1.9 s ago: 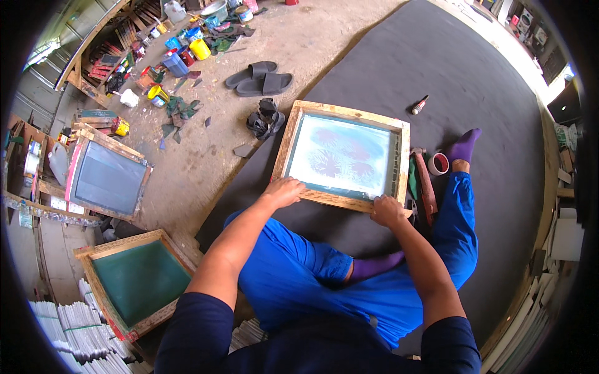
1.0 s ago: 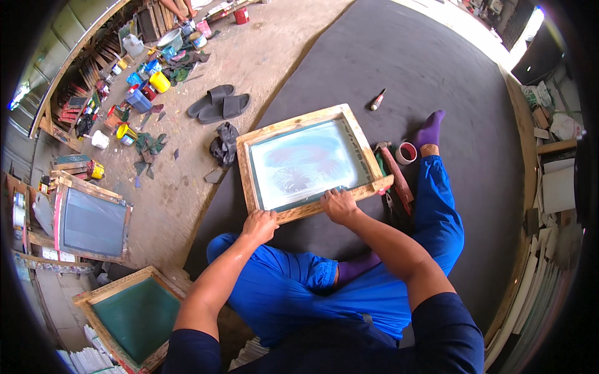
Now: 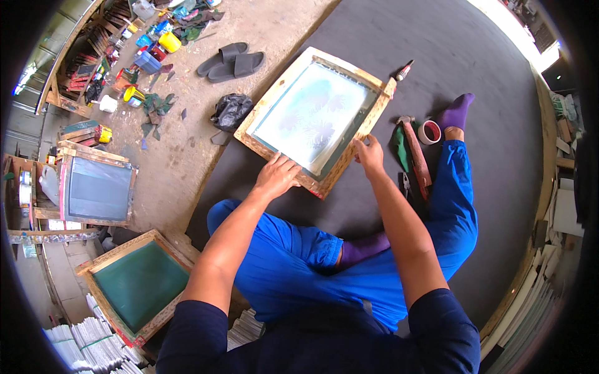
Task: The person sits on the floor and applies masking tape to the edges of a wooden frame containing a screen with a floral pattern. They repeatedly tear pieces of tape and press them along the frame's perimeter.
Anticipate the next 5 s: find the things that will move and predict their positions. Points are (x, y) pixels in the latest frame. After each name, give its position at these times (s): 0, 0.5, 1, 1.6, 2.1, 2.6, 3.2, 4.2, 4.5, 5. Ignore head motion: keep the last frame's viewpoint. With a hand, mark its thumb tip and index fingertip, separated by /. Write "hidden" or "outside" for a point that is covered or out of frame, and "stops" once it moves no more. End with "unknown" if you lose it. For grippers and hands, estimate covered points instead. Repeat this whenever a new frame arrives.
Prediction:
tape roll with red core: (430, 132) (430, 132) (430, 129) (404, 142) (383, 166) (378, 173) (378, 184) (383, 206) (387, 209) (383, 215)
left hand: (297, 186)/(299, 168) (317, 203)/(326, 177) (327, 196)/(329, 180) (355, 149)/(356, 148) (357, 149)/(364, 159) (359, 165)/(355, 164) (361, 173)/(359, 173) (353, 190)/(353, 191) (352, 201)/(351, 202) (345, 204)/(345, 205)
right hand: (354, 141)/(366, 138) (355, 160)/(367, 158) (415, 130)/(422, 131) (411, 157)/(411, 148) (395, 179)/(396, 172) (391, 186)/(390, 177) (386, 190)/(384, 181) (377, 218)/(380, 194) (381, 221)/(383, 198) (381, 216)/(380, 203)

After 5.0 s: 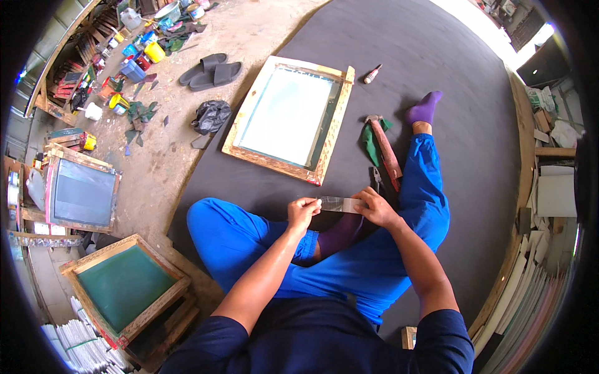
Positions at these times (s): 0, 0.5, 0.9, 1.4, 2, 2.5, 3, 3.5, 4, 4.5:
red utility knife: (394, 183) (394, 183) (387, 164) (385, 164) (387, 167) (336, 216) (332, 215) (331, 222) (339, 187) (329, 177)
cut piece of clear tape: hidden hidden hidden hidden hidden hidden hidden (314, 199) (322, 198) (321, 182)
left hand: (320, 199)/(320, 201) (316, 205)/(315, 206) (314, 205)/(313, 206) (315, 205)/(314, 204) (317, 204)/(318, 204) (317, 204)/(317, 203) (317, 204)/(317, 203) (308, 198)/(309, 196) (320, 199)/(320, 194) (318, 189)/(318, 186)
right hand: (356, 208)/(353, 196) (359, 201)/(357, 191) (393, 168)/(396, 163) (383, 174)/(392, 170) (384, 172)/(392, 170) (340, 221)/(335, 206) (336, 218)/(331, 206) (335, 224)/(331, 213) (330, 197)/(342, 195) (325, 188)/(332, 185)

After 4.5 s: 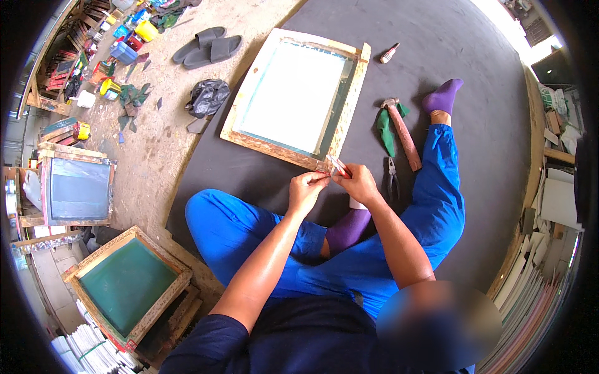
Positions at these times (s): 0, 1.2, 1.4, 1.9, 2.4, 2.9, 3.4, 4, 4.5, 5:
red utility knife: (341, 168) (338, 150) (338, 152) (336, 153) (334, 157) (332, 157) (331, 158) (341, 151) (340, 147) (345, 163)
left hand: (327, 179)/(326, 176) (321, 163)/(317, 161) (322, 165)/(317, 163) (321, 165)/(315, 164) (318, 165)/(315, 166) stops
right hand: (334, 179)/(342, 175) (332, 162)/(341, 161) (332, 163)/(340, 162) (331, 164)/(340, 162) (331, 165)/(338, 161) (331, 164)/(337, 160) (330, 163)/(336, 160) (330, 160)/(348, 152) (325, 158)/(348, 148) (349, 170)/(347, 158)

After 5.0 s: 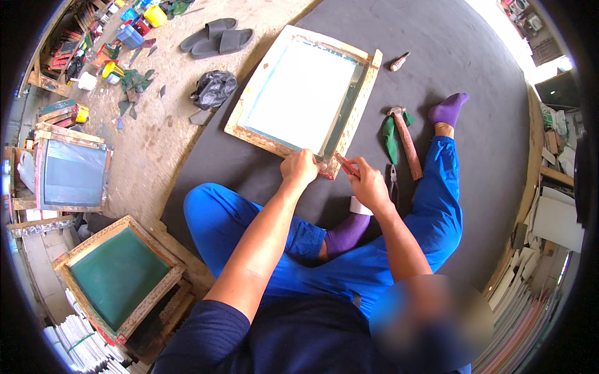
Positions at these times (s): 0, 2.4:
red utility knife: (349, 167) (373, 162)
left hand: (324, 166)/(313, 166) (327, 179)/(320, 160)
right hand: (352, 174)/(350, 161) (369, 172)/(374, 167)

